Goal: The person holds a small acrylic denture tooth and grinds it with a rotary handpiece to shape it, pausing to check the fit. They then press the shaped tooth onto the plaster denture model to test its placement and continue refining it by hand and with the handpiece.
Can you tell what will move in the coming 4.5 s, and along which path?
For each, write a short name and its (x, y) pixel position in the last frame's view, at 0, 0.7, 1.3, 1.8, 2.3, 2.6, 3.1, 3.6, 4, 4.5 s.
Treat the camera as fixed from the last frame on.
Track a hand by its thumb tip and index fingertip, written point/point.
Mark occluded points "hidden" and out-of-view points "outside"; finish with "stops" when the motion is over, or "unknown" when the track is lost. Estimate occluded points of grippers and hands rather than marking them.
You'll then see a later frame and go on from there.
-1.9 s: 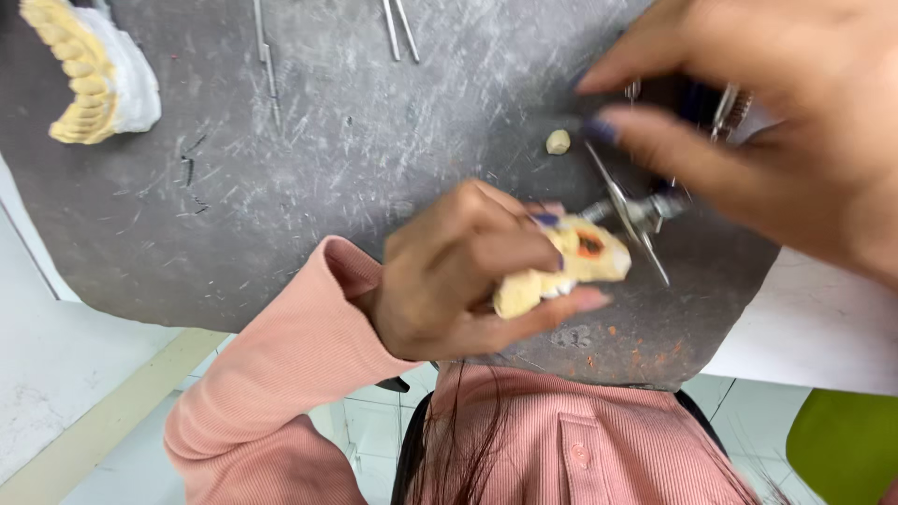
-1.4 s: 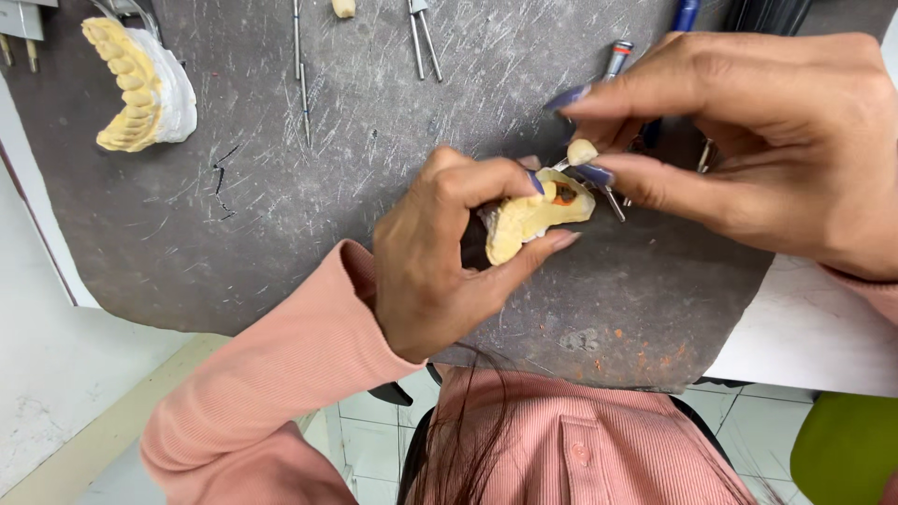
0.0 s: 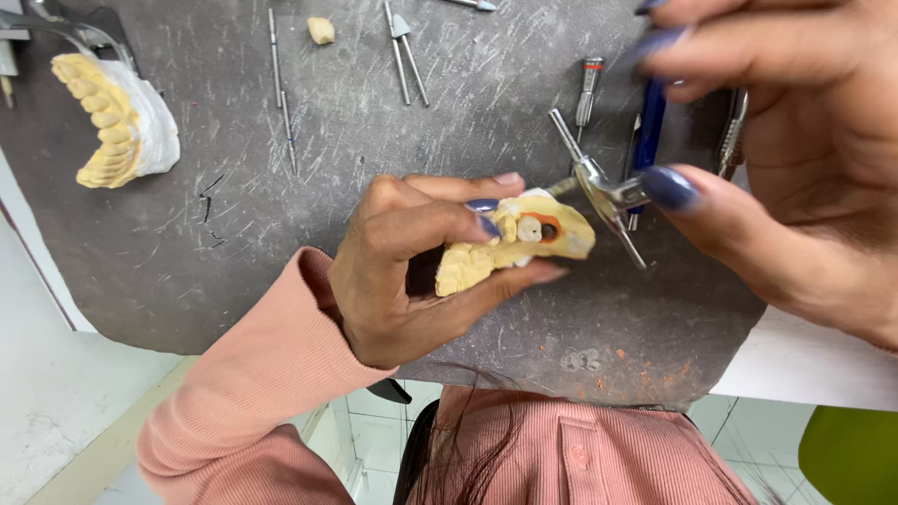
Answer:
yellow plaster dental model with orange socket and metal hinge: (516, 241) (532, 254) (541, 241) (513, 295) (525, 312) (531, 319) (546, 222) (540, 235) (533, 240) (531, 241)
small acrylic tooth with hole: (529, 229) (544, 235) (536, 281) (529, 319) (541, 329) (544, 332) (567, 187) (588, 209) (578, 212) (571, 212)
left hand: (553, 277)/(495, 214) (555, 298)/(516, 219) (560, 300)/(537, 221) (558, 331)/(536, 211) (556, 335)/(536, 259) (559, 340)/(544, 268) (566, 288)/(518, 163) (562, 277)/(516, 149) (556, 277)/(515, 143) (552, 281)/(516, 145)
right hand: (634, 195)/(642, 88) (633, 217)/(597, 156) (634, 206)/(592, 164) (627, 352)/(621, 337) (666, 347)/(662, 336) (667, 334)/(673, 328) (647, 176)/(633, 145) (613, 217)/(610, 182) (606, 223)/(594, 187) (603, 219)/(593, 184)

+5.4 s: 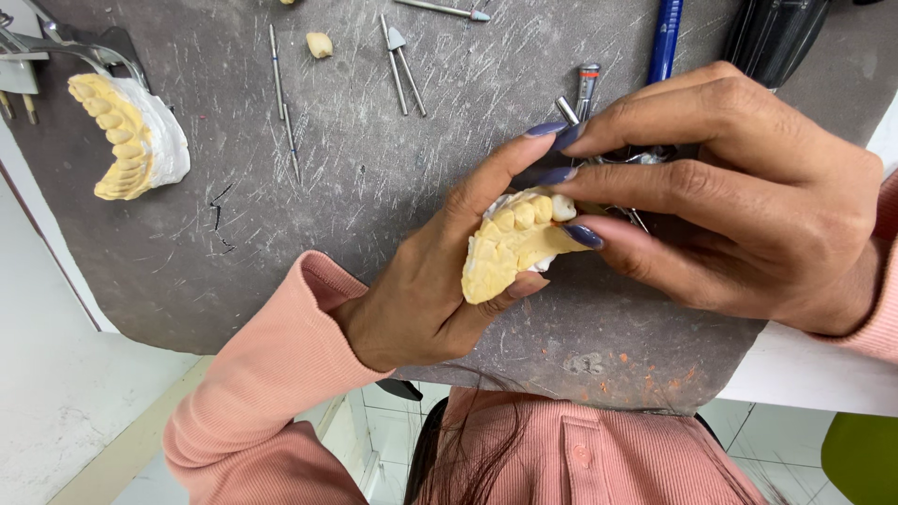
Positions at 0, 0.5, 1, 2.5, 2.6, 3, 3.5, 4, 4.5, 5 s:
yellow plaster dental model with orange socket and metal hinge: (522, 238) (522, 256) (537, 258) (555, 254) (558, 258) (553, 380) (542, 355) (501, 233) (510, 278) (494, 284)
small acrylic tooth with hole: (563, 208) (561, 218) (559, 229) hidden hidden hidden hidden hidden (521, 295) (531, 303)
blue mechanical pencil: (665, 45) (665, 45) (665, 45) (665, 45) (665, 45) (665, 45) (602, 160) (658, 17) stops
left hand: (538, 280)/(513, 156) (553, 293)/(517, 131) (541, 312)/(533, 176) (553, 306)/(567, 251) (551, 306)/(570, 256) (519, 417)/(574, 397) (535, 390)/(567, 367) (486, 278)/(469, 208) (550, 327)/(530, 208) (531, 350)/(500, 228)
right hand: (594, 220)/(586, 179) (587, 255)/(564, 211) (608, 305)/(660, 186) (669, 243)/(762, 156) (672, 240)/(760, 155) (414, 75)/(393, 14) outside (578, 262)/(593, 203) (610, 320)/(658, 326) (592, 306)/(639, 296)

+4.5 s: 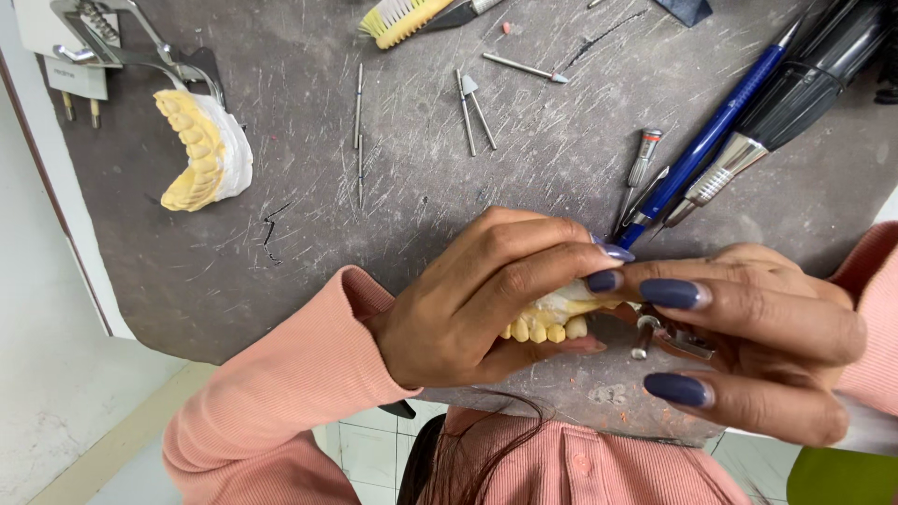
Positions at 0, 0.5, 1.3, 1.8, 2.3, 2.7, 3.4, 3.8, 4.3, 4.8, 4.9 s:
yellow plaster dental model with orange socket and metal hinge: (558, 311) (552, 317) (529, 334) (525, 317) (539, 337) (536, 350) (525, 349) stops
small acrylic tooth with hole: (575, 328) (595, 338) (526, 328) (525, 325) (556, 334) (565, 338) (551, 339) (550, 336) (551, 333) stops
left hand: (593, 358)/(596, 254) (583, 379)/(582, 273) (560, 244)/(624, 207) (557, 234)/(615, 191) (566, 257)/(600, 200) (568, 272)/(600, 220) (570, 247)/(619, 212) (565, 243)/(622, 216) (562, 246)/(623, 216) (565, 245)/(613, 219) (564, 245)/(613, 217)
right hand: (644, 354)/(696, 363) (633, 342)/(690, 337) (606, 342)/(587, 295) (605, 322)/(601, 297) (597, 345)/(574, 300) (602, 356)/(575, 316) (600, 352)/(554, 315) (615, 355)/(562, 321) (605, 353)/(556, 323) (592, 345)/(558, 318) (593, 344)/(559, 319)

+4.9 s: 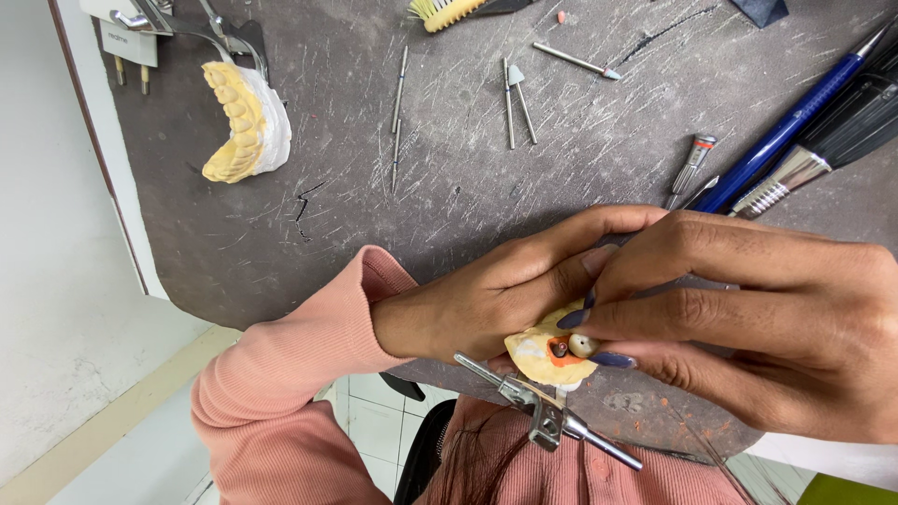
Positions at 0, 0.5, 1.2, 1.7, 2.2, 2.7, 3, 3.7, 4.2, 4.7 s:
yellow plaster dental model with orange socket and metal hinge: (551, 353) (553, 350) (543, 357) (538, 335) (545, 359) (546, 365) (545, 372) (546, 367) (543, 363) (553, 360)
small acrylic tooth with hole: (581, 344) (582, 340) (574, 351) hidden hidden hidden (576, 366) (583, 353) (588, 346) (593, 339)
left hand: (601, 256)/(655, 230) (601, 260)/(648, 235) (604, 264)/(661, 241) (596, 254)/(656, 230) (606, 256)/(670, 229) (612, 266)/(670, 243) (601, 297)/(652, 246) (587, 305)/(636, 269) (601, 299)/(658, 248) (597, 317)/(638, 284)
right hand: (624, 364)/(591, 335) (626, 354)/(592, 330) (606, 374)/(577, 331) (590, 353)/(573, 294) (576, 376)/(585, 325) (609, 388)/(590, 341) (616, 385)/(592, 339) (608, 368)/(589, 338) (599, 372)/(576, 324) (614, 357)/(601, 323)

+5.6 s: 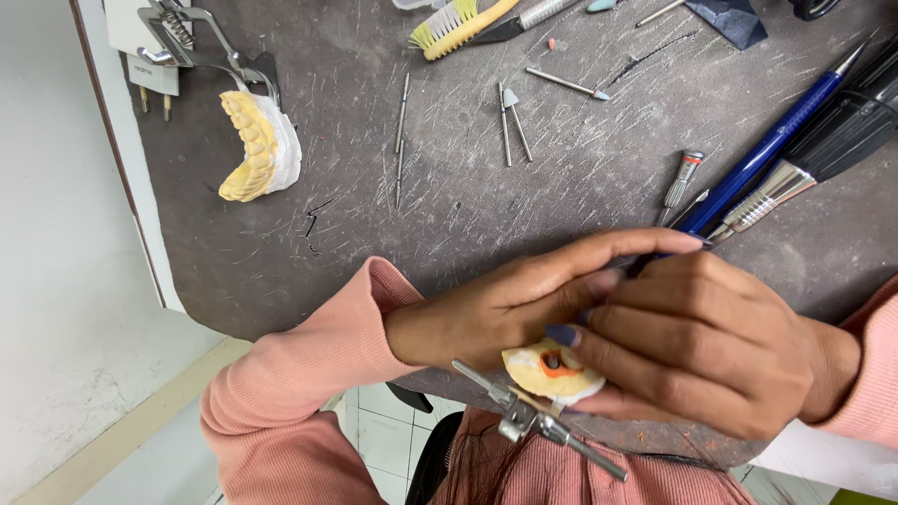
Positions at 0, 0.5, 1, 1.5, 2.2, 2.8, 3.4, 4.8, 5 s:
yellow plaster dental model with orange socket and metal hinge: (551, 370) (592, 320) (623, 315) (620, 315) (628, 289) (619, 268) (645, 371) (592, 304) (596, 319)
small acrylic tooth with hole: (571, 358) (604, 302) hidden hidden hidden (625, 328) (671, 359) (589, 334) (609, 342)
left hand: (614, 294)/(671, 252) (545, 397)/(562, 258) (565, 347)/(584, 317) (540, 358)/(566, 332) (577, 345)/(598, 361) (647, 417)/(642, 391) (593, 402)/(615, 332) (573, 341)/(587, 320) (588, 344)/(609, 318)
right hand: (582, 386)/(587, 338) (600, 372)/(611, 283) (640, 375)/(660, 298) (620, 368)/(621, 307) (634, 356)/(639, 311) (673, 299)/(652, 193) (654, 324)/(602, 294) (813, 298)/(603, 263) (691, 359)/(608, 255)

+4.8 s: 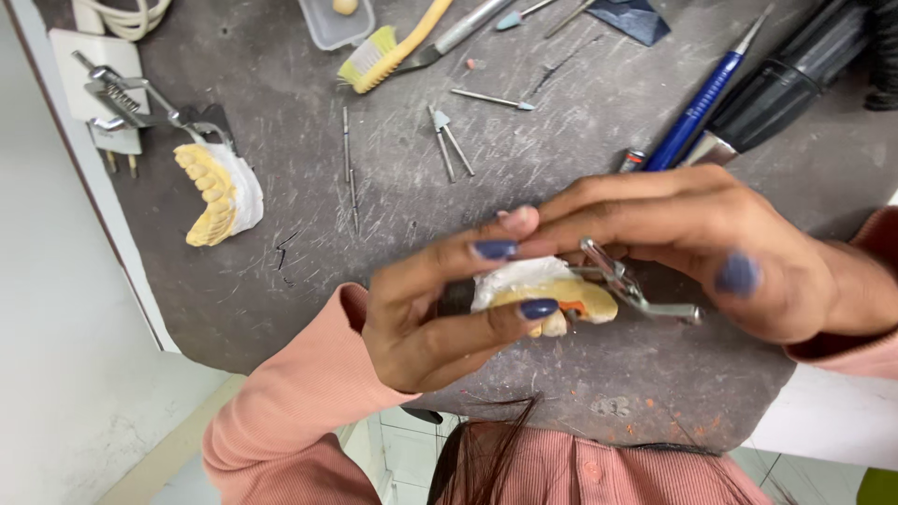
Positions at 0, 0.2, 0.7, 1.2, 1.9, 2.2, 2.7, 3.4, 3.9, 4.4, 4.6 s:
yellow plaster dental model with orange socket and metal hinge: (544, 295) (554, 308) (550, 257) (546, 255) (549, 247) (603, 246) (589, 229) (558, 201) (418, 174) stops
small acrylic tooth with hole: (554, 324) (575, 330) hidden hidden hidden hidden hidden hidden (604, 230) (598, 246) (606, 259)
black rotary handpiece: (769, 98) (769, 98) (769, 98) (799, 64) outside outside outside outside outside (872, 364) (860, 373)
left hand: (544, 333)/(546, 311) (559, 334)/(567, 306) (545, 275)/(537, 249) (532, 257)/(534, 237) (563, 242)/(557, 214) (590, 280)/(609, 274) (593, 298)/(595, 282) (534, 189)/(550, 158) (584, 266)/(588, 246) (584, 270)/(569, 224) (589, 277)/(575, 242)
right hand: (721, 264)/(555, 253) (639, 337)/(559, 245) (677, 202)/(699, 162) (747, 116)/(870, 117) outside (881, 196)/outside (747, 181)/(812, 151) (742, 216)/(755, 149) (705, 263)/(767, 233) (712, 289)/(736, 254) (697, 297)/(710, 269)

